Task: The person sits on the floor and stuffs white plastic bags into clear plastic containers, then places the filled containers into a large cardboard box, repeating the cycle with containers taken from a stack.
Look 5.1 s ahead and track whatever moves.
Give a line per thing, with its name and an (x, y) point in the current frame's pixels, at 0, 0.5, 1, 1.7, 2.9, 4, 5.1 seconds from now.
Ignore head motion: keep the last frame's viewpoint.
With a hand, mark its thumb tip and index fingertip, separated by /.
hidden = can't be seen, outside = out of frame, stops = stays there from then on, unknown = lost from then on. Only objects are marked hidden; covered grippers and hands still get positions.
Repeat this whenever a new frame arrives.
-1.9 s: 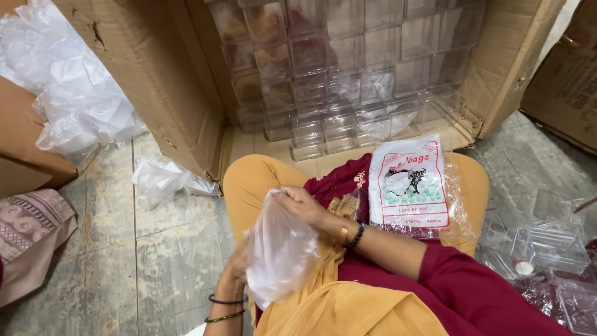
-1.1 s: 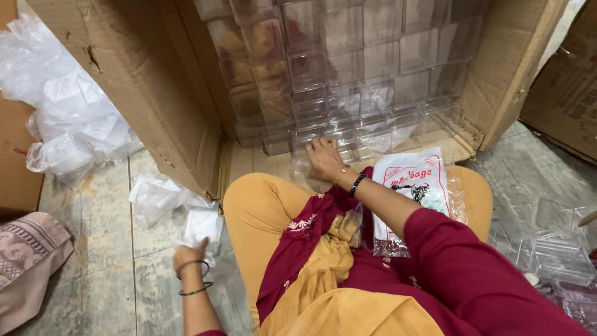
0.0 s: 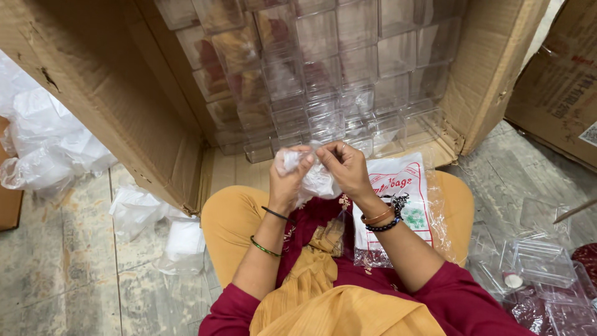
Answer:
thin white plastic bag: (312, 175) (322, 200) (312, 130) (261, 216) hidden (156, 243) (156, 243)
thin white plastic bag: hidden hidden hidden hidden (194, 243) (281, 200) (320, 155)
clear plastic container: (324, 121) (324, 121) (324, 121) (266, 218) hidden (158, 241) (158, 241)
clear plastic container: hidden hidden hidden hidden (321, 113) (325, 115) (323, 131)
left hand: (308, 159)/(303, 156) (310, 166)/(317, 169) (294, 111)/(305, 111) (248, 199)/(259, 183) (163, 206)/(183, 203) (270, 153)/(278, 155) (302, 118)/(308, 115)
right hand: (322, 153)/(322, 158) (335, 153)/(335, 161) (339, 98)/(345, 104) (287, 178)/(274, 175) (318, 133)/(322, 101) (363, 133)/(357, 139) (349, 108)/(353, 107)

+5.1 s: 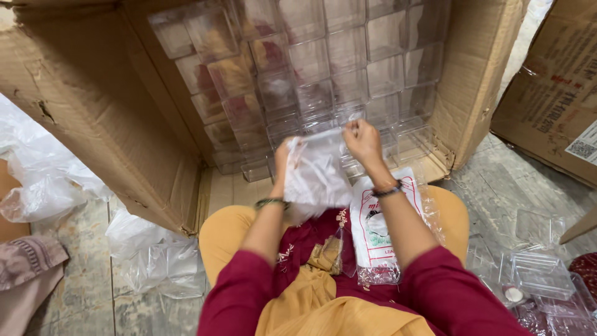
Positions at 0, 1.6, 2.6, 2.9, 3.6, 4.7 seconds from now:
thin white plastic bag: (317, 173) (159, 254) stops
thin white plastic bag: hidden hidden (203, 236) (204, 224) (248, 158) (269, 180)
clear plastic container: (319, 149) (162, 252) (173, 253) stops
left hand: (299, 137)/(304, 134) (174, 241)/(156, 253) (246, 192)/(242, 194) (251, 182)/(247, 181) (265, 137)/(248, 132) (292, 160)/(282, 148)

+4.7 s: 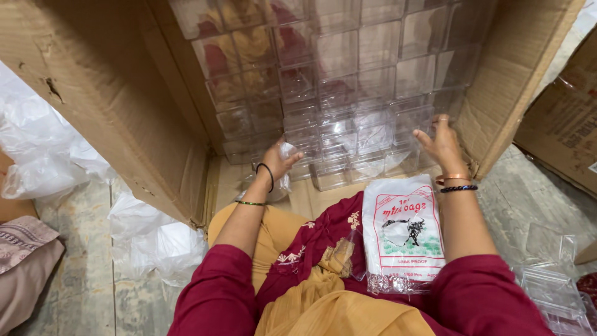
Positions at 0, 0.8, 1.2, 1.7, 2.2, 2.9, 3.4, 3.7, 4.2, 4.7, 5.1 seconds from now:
thin white plastic bag: (278, 173) (230, 181) (233, 185) (266, 175) (235, 184) (234, 181) (221, 199) (227, 204) (241, 164) (235, 169) (238, 172)
clear plastic container: hidden hidden hidden hidden hidden (244, 153) (275, 185) (292, 194) hidden hidden hidden
clear plastic container: hidden hidden hidden hidden hidden hidden (219, 56) (219, 56) (219, 56) (223, 46) (306, 95)
left hand: (304, 155)/(293, 140) (231, 159)/(223, 147) (245, 165)/(232, 157) (288, 172)/(273, 163) (272, 168)/(263, 161) (249, 156)/(233, 141) (269, 195)/(260, 178) (282, 201)/(277, 183) (261, 159)/(248, 154) (253, 130)/(230, 115) (250, 133)/(227, 124)
right hand: (412, 131)/(435, 114) (255, 163)/(248, 141) (314, 176)/(319, 145) (350, 167)/(368, 142) (348, 194)/(358, 171) (326, 203)/(327, 185) (323, 211)/(324, 192) (326, 210)/(328, 194) (264, 126)/(265, 104) (212, 82)/(188, 24) (305, 116)/(295, 85)

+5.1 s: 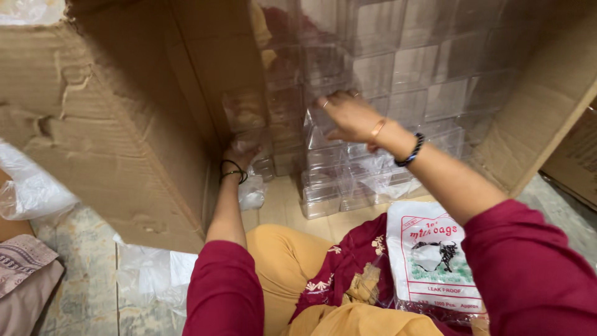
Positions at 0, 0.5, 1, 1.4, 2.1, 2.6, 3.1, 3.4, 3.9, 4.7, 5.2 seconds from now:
thin white plastic bag: (250, 187) (280, 174) (232, 196) (250, 206) (304, 210) (309, 171) (349, 232) (352, 251) (349, 267) (331, 183) (273, 300)
clear plastic container: hidden hidden hidden (248, 147) (350, 185) (377, 123) (383, 127) stops
clear plastic container: hidden hidden hidden hidden hidden hidden hidden hidden (336, 145) (336, 165) (274, 292)
left hand: (265, 147)/(239, 137) (296, 141)/(280, 137) (249, 162)/(238, 156) (263, 169)/(248, 162) (321, 199)/(299, 169) (323, 161)/(303, 143) (340, 200)/(334, 183) (340, 215)/(333, 219) (330, 214)/(337, 222) (301, 150)/(304, 143) (244, 278)/(253, 273)
right hand: (329, 133)/(319, 102) (349, 136)/(356, 106) (268, 132)/(264, 114) (245, 154)/(231, 119) (345, 189)/(357, 145) (374, 127)/(395, 97) (355, 196)/(350, 191) (358, 207)/(355, 211) (354, 206)/(352, 214) (356, 143)/(357, 154) (282, 251)/(282, 262)

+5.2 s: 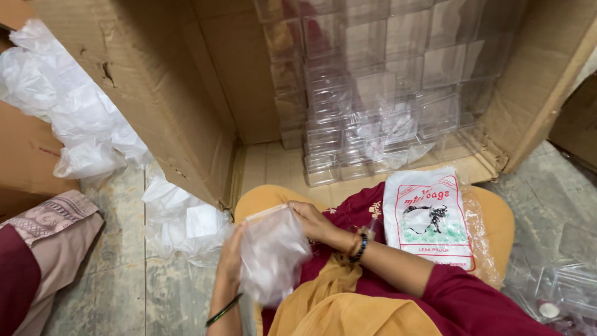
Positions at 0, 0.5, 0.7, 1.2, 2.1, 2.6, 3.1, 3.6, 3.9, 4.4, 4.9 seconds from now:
thin white plastic bag: (272, 254) (190, 248) (189, 221) (206, 225) stops
thin white plastic bag: hidden hidden hidden (310, 198) (346, 199) (351, 178) (377, 119) (259, 254) (280, 266) (163, 197) (166, 235)
clear plastic container: (375, 91) (375, 91) (375, 91) (375, 91) (375, 91) (375, 91) (379, 102) (259, 248) (278, 261) (163, 191) (169, 232)
clear plastic container: (272, 245) (181, 240) (180, 216) (182, 215) (182, 215) (182, 215) (182, 215) (182, 215) hidden hidden hidden
left hand: (250, 236)/(259, 234) (178, 242)/(184, 245) (182, 217)/(178, 239) (296, 168)/(300, 159) (333, 174)/(336, 169) (336, 138)/(336, 137) (350, 92)/(347, 88) (241, 222)/(251, 219) (270, 245)/(281, 238) (156, 198)/(163, 207) (248, 157)/(268, 149)
right hand: (283, 212)/(284, 223) (281, 236)/(287, 232) (293, 228)/(300, 225) (315, 181)/(314, 177) (359, 170)/(357, 174) (393, 129)/(392, 125) (402, 77)/(398, 90) (283, 212)/(286, 225) (283, 215)/(289, 219) (331, 96)/(339, 74) (316, 176)/(312, 156)

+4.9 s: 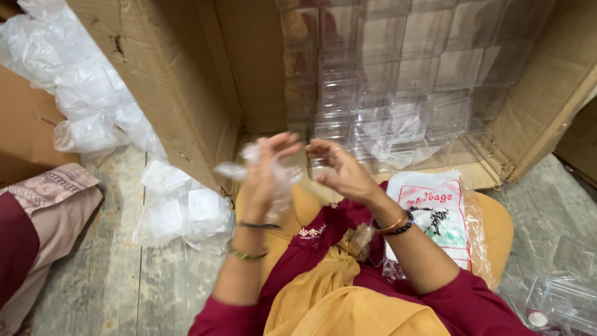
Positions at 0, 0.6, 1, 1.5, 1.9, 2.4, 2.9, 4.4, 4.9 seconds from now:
thin white plastic bag: (261, 175) (328, 176) (344, 182) (346, 194) (343, 205) (337, 114) (282, 233) (171, 201) (171, 201)
thin white plastic bag: hidden hidden hidden hidden hidden hidden hidden (230, 173) (251, 95)
clear plastic container: hidden (343, 96) (343, 96) (343, 96) (343, 96) (339, 97) (281, 219) hidden (168, 202)
left hand: (255, 145)/(275, 138) (299, 146)/(319, 139) (321, 153)/(338, 151) (340, 173)/(334, 169) (325, 182)/(333, 189) (319, 77)/(316, 77) (254, 204)/(258, 201) (293, 135)/(285, 124) (288, 49)/(283, 41)
right hand: (321, 169)/(319, 148) (343, 185)/(347, 180) (345, 177)/(348, 162) (358, 174)/(356, 173) (360, 174)/(359, 178) (363, 69)/(365, 79) (302, 199)/(295, 203) (290, 2)/outside (341, 107)/(339, 78)

